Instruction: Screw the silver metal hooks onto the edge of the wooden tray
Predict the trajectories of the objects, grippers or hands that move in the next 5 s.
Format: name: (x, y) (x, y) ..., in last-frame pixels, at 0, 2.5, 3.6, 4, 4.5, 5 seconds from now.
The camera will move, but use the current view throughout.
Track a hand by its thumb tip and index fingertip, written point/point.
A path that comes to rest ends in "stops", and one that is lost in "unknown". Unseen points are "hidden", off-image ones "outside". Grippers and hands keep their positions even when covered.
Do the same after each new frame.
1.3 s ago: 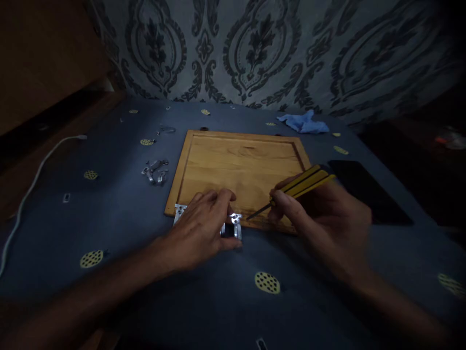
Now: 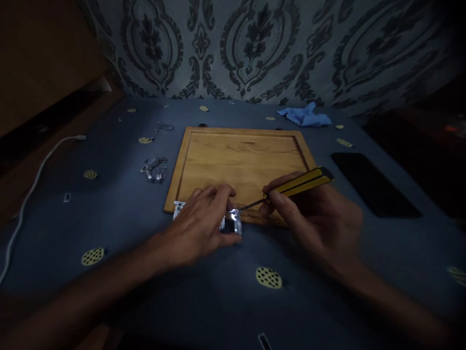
yellow and black screwdriver: (288, 189) (278, 192) (279, 198) (279, 201) (287, 193) (294, 192)
right hand: (268, 193)/(270, 192) (260, 207)/(264, 207) (265, 201)/(266, 205) (266, 204)/(268, 209) (270, 196)/(271, 200) (277, 192)/(277, 192)

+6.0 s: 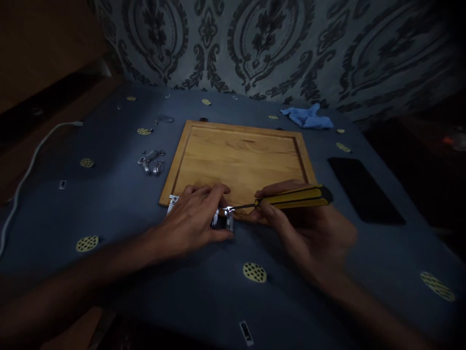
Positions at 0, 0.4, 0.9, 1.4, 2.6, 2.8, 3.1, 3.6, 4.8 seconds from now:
yellow and black screwdriver: (284, 199) (260, 180) (276, 186) (271, 191) (270, 187) (272, 188) (271, 188) (283, 189) (280, 195)
right hand: (257, 199)/(259, 200) (234, 185)/(244, 185) (246, 189)/(257, 184) (244, 197)/(259, 202) (248, 196)/(250, 189) (243, 193)/(255, 193) (246, 195)/(251, 189) (260, 190)/(267, 192) (247, 198)/(262, 204)

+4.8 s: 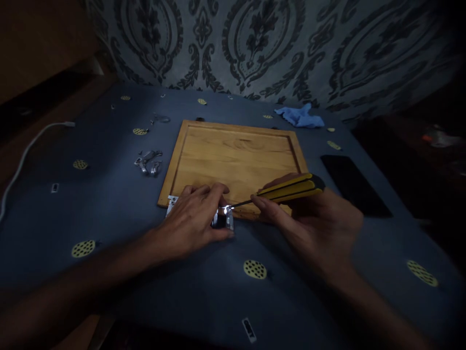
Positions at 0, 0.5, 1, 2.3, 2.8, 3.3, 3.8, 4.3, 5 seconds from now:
right hand: (247, 196)/(262, 201) (247, 196)/(252, 185) (255, 193)/(257, 186) (246, 197)/(252, 190) (245, 198)/(251, 187) (260, 191)/(272, 195) (252, 195)/(263, 202) (252, 198)/(252, 185) (253, 197)/(258, 202)

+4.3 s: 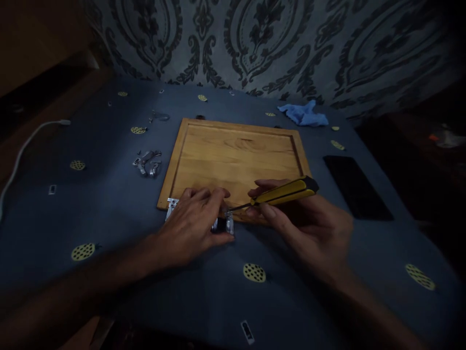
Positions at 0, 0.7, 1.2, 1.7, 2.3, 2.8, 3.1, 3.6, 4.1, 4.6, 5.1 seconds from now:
yellow and black screwdriver: (277, 195) (283, 199) (287, 200) (283, 200) (283, 206) (289, 199) (287, 199) (279, 205) (279, 203) (278, 203) (284, 203)
right hand: (253, 204)/(254, 190) (255, 203)/(259, 209) (255, 202)/(263, 199) (253, 202)/(260, 194) (247, 206)/(259, 202) (257, 200)/(268, 205) (257, 199)/(269, 204) (248, 206)/(259, 208) (247, 206)/(257, 204) (247, 206)/(256, 201) (248, 206)/(265, 203)

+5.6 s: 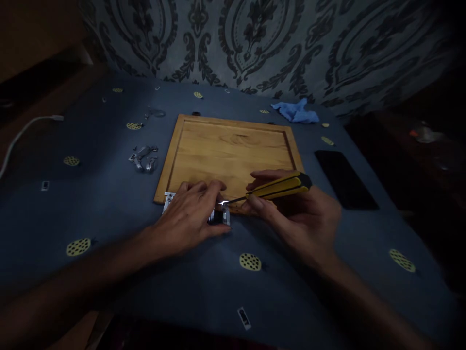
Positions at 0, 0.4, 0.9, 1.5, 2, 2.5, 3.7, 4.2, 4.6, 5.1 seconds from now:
yellow and black screwdriver: (272, 190) (285, 190) (273, 188) (273, 187) (272, 187) (287, 189) (272, 193) (275, 194) (271, 193) (270, 197)
right hand: (245, 194)/(249, 188) (252, 193)/(261, 195) (247, 192)/(254, 195) (247, 188)/(257, 199) (248, 189)/(262, 205) (255, 190)/(263, 195) (244, 199)/(262, 196) (243, 198)/(264, 194) (241, 200)/(253, 192) (242, 203)/(254, 197)

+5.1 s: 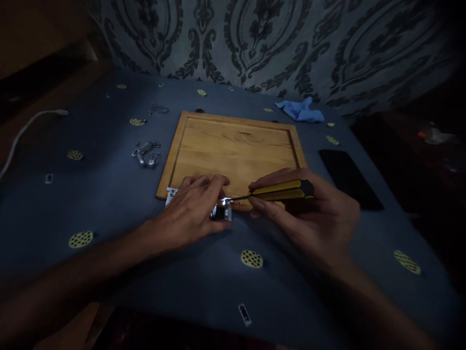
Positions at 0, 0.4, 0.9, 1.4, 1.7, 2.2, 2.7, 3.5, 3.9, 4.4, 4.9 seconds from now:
yellow and black screwdriver: (274, 193) (277, 191) (290, 187) (277, 191) (273, 186) (278, 191) (283, 191) (274, 196) (288, 192) (281, 194) (275, 195)
right hand: (246, 198)/(258, 192) (243, 196)/(265, 196) (255, 185)/(279, 192) (244, 193)/(266, 189) (253, 192)/(253, 178) (250, 194)/(267, 192) (259, 188)/(273, 187) (250, 197)/(256, 195) (264, 187)/(271, 187) (257, 192)/(265, 188) (250, 200)/(255, 194)

